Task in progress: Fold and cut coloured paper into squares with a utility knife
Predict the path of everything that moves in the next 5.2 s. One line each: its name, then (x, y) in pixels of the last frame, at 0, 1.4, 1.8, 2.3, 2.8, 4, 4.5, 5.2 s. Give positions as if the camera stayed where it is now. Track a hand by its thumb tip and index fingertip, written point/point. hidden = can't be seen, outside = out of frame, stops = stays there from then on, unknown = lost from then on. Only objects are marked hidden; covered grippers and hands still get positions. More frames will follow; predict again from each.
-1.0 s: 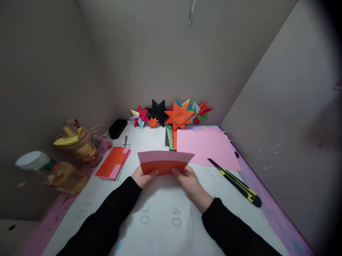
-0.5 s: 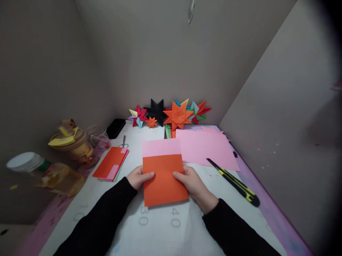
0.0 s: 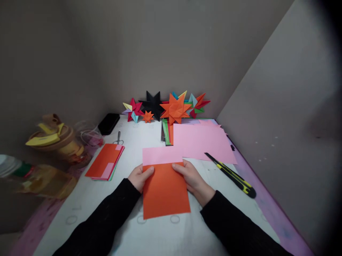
pink paper sheet: (162, 156) (165, 176) (166, 181) (164, 177) (162, 177) (161, 176) (159, 176) (159, 182)
orange-topped stack of paper squares: (165, 189) (168, 207) (166, 208) (165, 199) (162, 200) (160, 199) (160, 199) (154, 207)
left hand: (156, 168)/(158, 165) (154, 172)/(153, 172) (146, 167)/(153, 176) (154, 172)/(152, 165) (153, 172)/(150, 168) (144, 176)/(151, 168) (133, 171)/(140, 164) (146, 176)/(145, 161)
right hand: (173, 166)/(168, 162) (178, 169)/(176, 168) (187, 166)/(179, 173) (179, 169)/(176, 165) (176, 170)/(175, 166) (173, 175)/(165, 168) (190, 171)/(179, 168) (170, 180)/(171, 178)

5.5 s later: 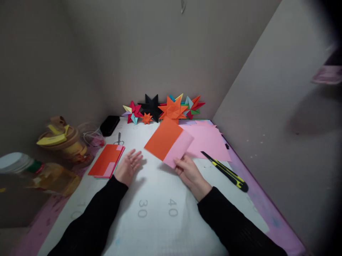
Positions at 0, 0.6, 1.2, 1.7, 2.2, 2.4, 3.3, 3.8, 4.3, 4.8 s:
pink paper sheet: (179, 149) (158, 167) (157, 168) (156, 169) (152, 165) (152, 168) (157, 177) (157, 178) (143, 155) (154, 150)
orange-topped stack of paper squares: (165, 140) (153, 153) (157, 162) (157, 152) (150, 150) (149, 152) (155, 148) (157, 151) (181, 143) (185, 145)
left hand: (133, 156)/(137, 152) (146, 169)/(147, 163) (152, 171)/(153, 165) (150, 167)/(148, 160) (145, 163)/(145, 160) (144, 163)/(143, 161) (147, 171)/(144, 154) (146, 172)/(144, 154) (135, 160)/(130, 154) (139, 160)/(136, 149)
right hand: (174, 159)/(174, 158) (173, 164)/(176, 162) (166, 167)/(163, 162) (167, 163)/(166, 155) (179, 157)/(168, 161) (173, 162)/(167, 170) (174, 166)/(170, 157) (178, 161)/(175, 157) (193, 152)/(192, 148) (171, 165)/(169, 162)

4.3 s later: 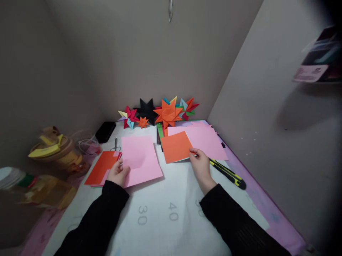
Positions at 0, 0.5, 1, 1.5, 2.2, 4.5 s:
pink paper sheet: (140, 161) (151, 155) (154, 154) (152, 157) (154, 164) (153, 166)
left hand: (132, 167)/(127, 161) (136, 167)/(132, 156) (145, 170)/(141, 171) (148, 171)/(140, 165) (145, 176)/(141, 164) (146, 179)/(143, 178)
right hand: (190, 155)/(189, 150) (169, 169)/(166, 167) (172, 163)/(176, 164) (170, 165)/(171, 160) (170, 172)/(174, 177) unknown

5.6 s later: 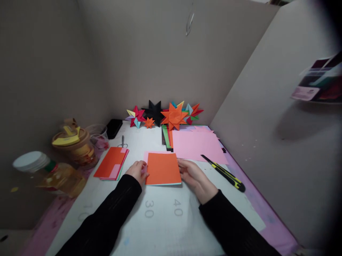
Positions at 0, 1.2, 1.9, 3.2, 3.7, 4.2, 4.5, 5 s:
pink paper sheet: (146, 156) (154, 160) hidden hidden (172, 161) (175, 154) (177, 150) (166, 151)
orange-topped stack of paper squares: (163, 169) (162, 165) (162, 162) (155, 159) (155, 156) (157, 159) (157, 158) (141, 143)
left hand: (147, 174)/(146, 166) (152, 169)/(150, 160) (152, 164)/(152, 159) (154, 169)/(149, 158) (153, 169)/(152, 158) (154, 168)/(150, 158) (152, 166)/(149, 159) (154, 165)/(144, 152)
right hand: (176, 161)/(173, 162) (169, 166)/(169, 160) (170, 161)/(169, 159) (171, 162)/(171, 165) (179, 162)/(169, 165) (173, 161)/(174, 154) (183, 158)/(182, 157) (184, 157)/(184, 155)

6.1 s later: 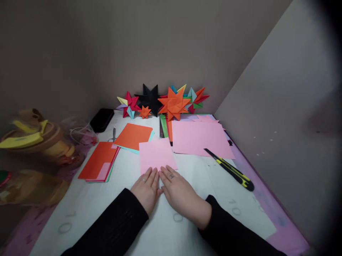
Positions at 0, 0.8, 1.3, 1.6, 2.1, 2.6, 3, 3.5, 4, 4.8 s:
black and yellow utility knife: (232, 171) (227, 167) (205, 162) (189, 159) (193, 159) (197, 163) (198, 166) (199, 169) (199, 171) (201, 175)
left hand: (161, 188)/(161, 173) (146, 176)/(139, 174) (146, 179)/(146, 163) (146, 177)/(143, 166) (149, 175)/(158, 169) (167, 190)/(170, 171) (168, 190)/(171, 171) (168, 189)/(170, 170) (160, 178)/(166, 172) (156, 179)/(167, 171)
right hand: (164, 187)/(158, 172) (216, 168)/(216, 155) (209, 166)/(203, 154) (190, 160)/(184, 151) (193, 161)/(182, 156) (196, 165)/(185, 161) (198, 168)/(186, 162) (199, 171)/(186, 165) (201, 177)/(195, 162) (207, 182)/(197, 173)

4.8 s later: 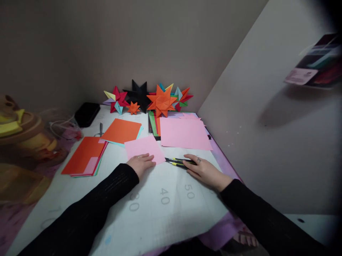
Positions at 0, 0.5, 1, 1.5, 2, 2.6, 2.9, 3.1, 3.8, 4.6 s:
black and yellow utility knife: (185, 164) (184, 164) (182, 164) (182, 165) (182, 165) (180, 166) (179, 165) (179, 166) (176, 168) (173, 171)
left hand: (145, 171)/(155, 164) (148, 164)/(155, 162) (145, 161)/(153, 157) (145, 161)/(153, 155) (145, 160)/(153, 155) (146, 160)/(153, 155) (146, 160)/(153, 156) (148, 160)/(153, 157) (153, 157)/(150, 158) (153, 157)/(148, 157)
right hand: (189, 169)/(182, 163) (191, 170)/(181, 160) (185, 169)/(179, 158) (185, 169)/(180, 159) (185, 169)/(179, 159) (185, 170)/(180, 160) (184, 170)/(178, 160) (184, 170)/(178, 161) (181, 173)/(175, 162) (179, 176)/(173, 165)

